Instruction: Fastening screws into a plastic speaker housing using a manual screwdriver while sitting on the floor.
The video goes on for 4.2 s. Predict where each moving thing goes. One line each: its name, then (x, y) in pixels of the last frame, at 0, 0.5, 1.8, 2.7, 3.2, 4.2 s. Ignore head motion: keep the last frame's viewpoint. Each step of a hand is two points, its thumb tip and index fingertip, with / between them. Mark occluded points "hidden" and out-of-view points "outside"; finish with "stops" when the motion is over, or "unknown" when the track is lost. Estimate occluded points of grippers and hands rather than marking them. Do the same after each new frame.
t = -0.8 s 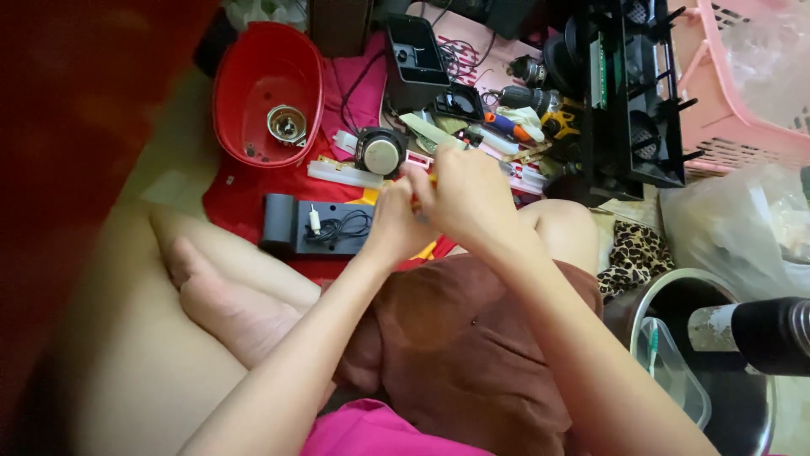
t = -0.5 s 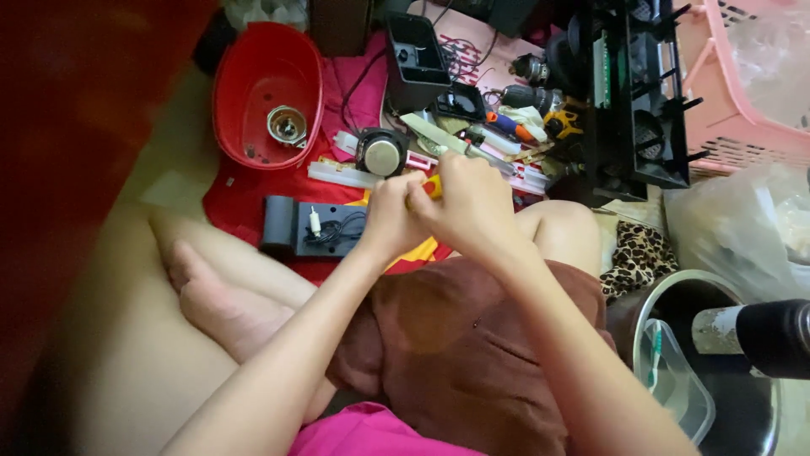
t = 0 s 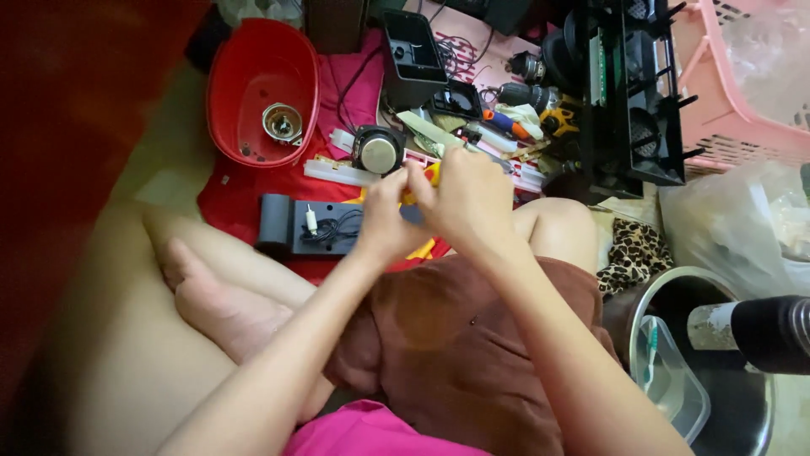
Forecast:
yellow-handled screwdriver: (425, 181) (416, 193) (410, 186) (397, 186) (405, 188) (409, 186)
left hand: (437, 221)/(425, 193) (447, 220)/(428, 201) (429, 194)/(416, 205) (418, 198)/(401, 208) (426, 199)/(409, 206) (435, 201)/(410, 203)
right hand: (411, 168)/(450, 178) (415, 157)/(442, 171) (421, 205)/(419, 173) (405, 204)/(407, 171) (402, 202)/(424, 182) (390, 192)/(426, 193)

